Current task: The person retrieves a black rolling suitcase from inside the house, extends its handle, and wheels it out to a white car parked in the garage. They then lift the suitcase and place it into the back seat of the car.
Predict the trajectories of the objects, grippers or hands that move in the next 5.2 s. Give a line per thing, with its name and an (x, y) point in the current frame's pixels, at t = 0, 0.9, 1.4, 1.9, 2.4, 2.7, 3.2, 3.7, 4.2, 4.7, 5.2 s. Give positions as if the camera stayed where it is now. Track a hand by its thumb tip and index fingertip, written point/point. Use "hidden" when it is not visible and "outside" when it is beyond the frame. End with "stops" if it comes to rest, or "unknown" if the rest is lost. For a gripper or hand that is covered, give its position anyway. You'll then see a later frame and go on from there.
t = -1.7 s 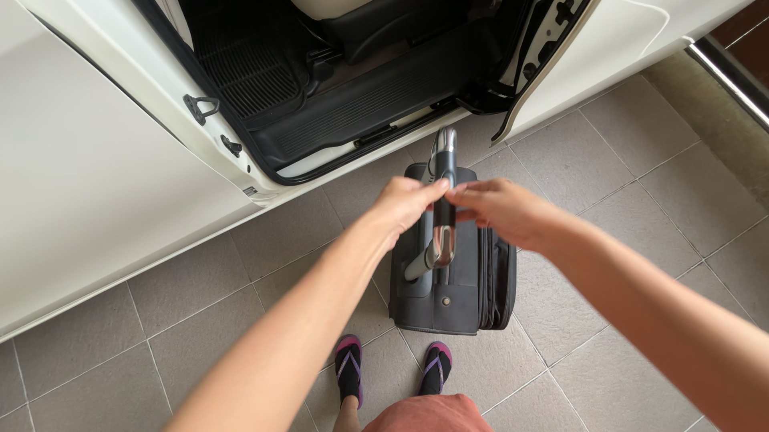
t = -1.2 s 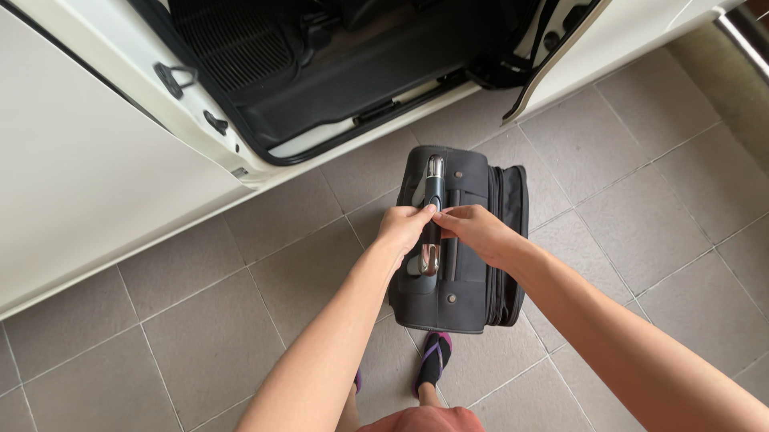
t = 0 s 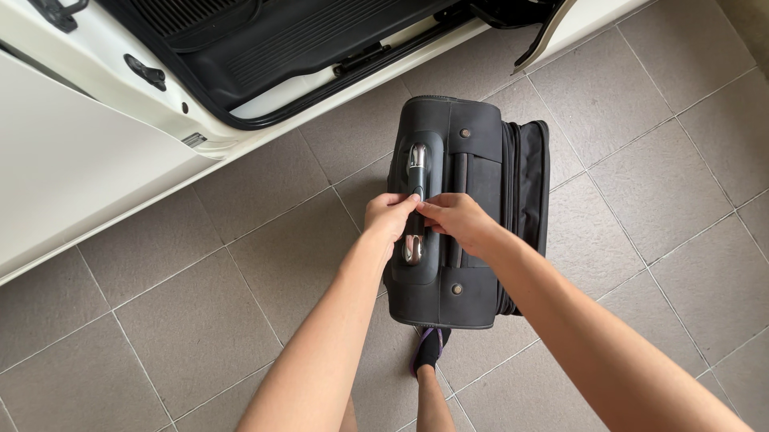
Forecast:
black rolling suitcase: (464, 216) (470, 215) (451, 203) (451, 203) (446, 188) (444, 196) (445, 208) (427, 187) outside outside outside
left hand: (417, 195)/(414, 199) (415, 205)/(406, 209) (396, 207)/(388, 207) (440, 229)/(419, 208) (451, 238)/(437, 205) (456, 241)/(438, 208) (440, 244)/(435, 212) (430, 222)/(424, 213) (446, 6)/(415, 4) outside outside
right hand: (417, 202)/(418, 208) (414, 210)/(439, 214) (467, 203)/(466, 207) (454, 202)/(453, 192) (463, 187)/(435, 168) (459, 199)/(433, 175) (458, 196)/(442, 186) (465, 195)/(450, 180) (509, 38)/(488, 9) (561, 4)/outside (474, 53)/(477, 26)

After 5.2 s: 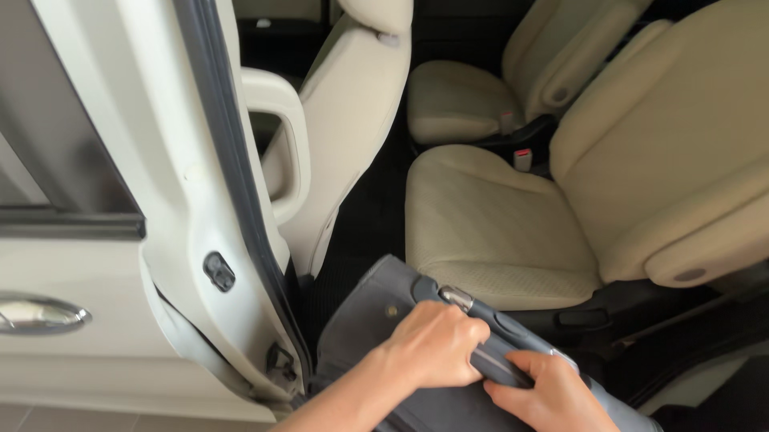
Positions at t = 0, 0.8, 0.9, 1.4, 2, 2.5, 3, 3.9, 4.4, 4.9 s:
black rolling suitcase: (463, 374) (473, 383) (476, 379) (478, 358) (492, 350) (479, 357) (468, 373) (443, 414) (457, 410) (481, 394)
left hand: (478, 360)/(464, 348) (463, 354)/(468, 300) (482, 348)/(486, 321) (468, 329)/(467, 317) (447, 320)/(441, 267) (315, 329)/(332, 331) (351, 372)/(327, 349) (371, 343)/(348, 361) (390, 328)/(368, 350) (377, 314)/(361, 356)
right hand: (487, 387)/(494, 370) (495, 356)/(506, 353) (488, 359)/(502, 354) (482, 360)/(503, 336) (493, 318)/(520, 311) (498, 303)/(524, 297) (480, 294)/(505, 287) outside unknown

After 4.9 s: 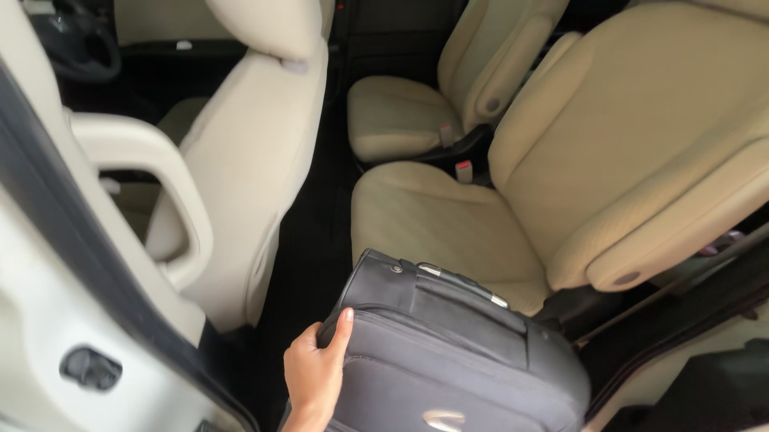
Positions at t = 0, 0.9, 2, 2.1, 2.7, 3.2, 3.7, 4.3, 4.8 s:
black rolling suitcase: (447, 358) (482, 200) (460, 230) (455, 225) (478, 194) (476, 197) (481, 194) (501, 169) (512, 169)
left hand: (353, 308)/(344, 349) (394, 101)/(385, 132) (398, 187)/(361, 208) (393, 187)/(359, 205) (415, 143)/(384, 152) (436, 156)/(415, 138) (456, 157)/(438, 142) (485, 179)/(469, 155) (428, 75)/(423, 62)

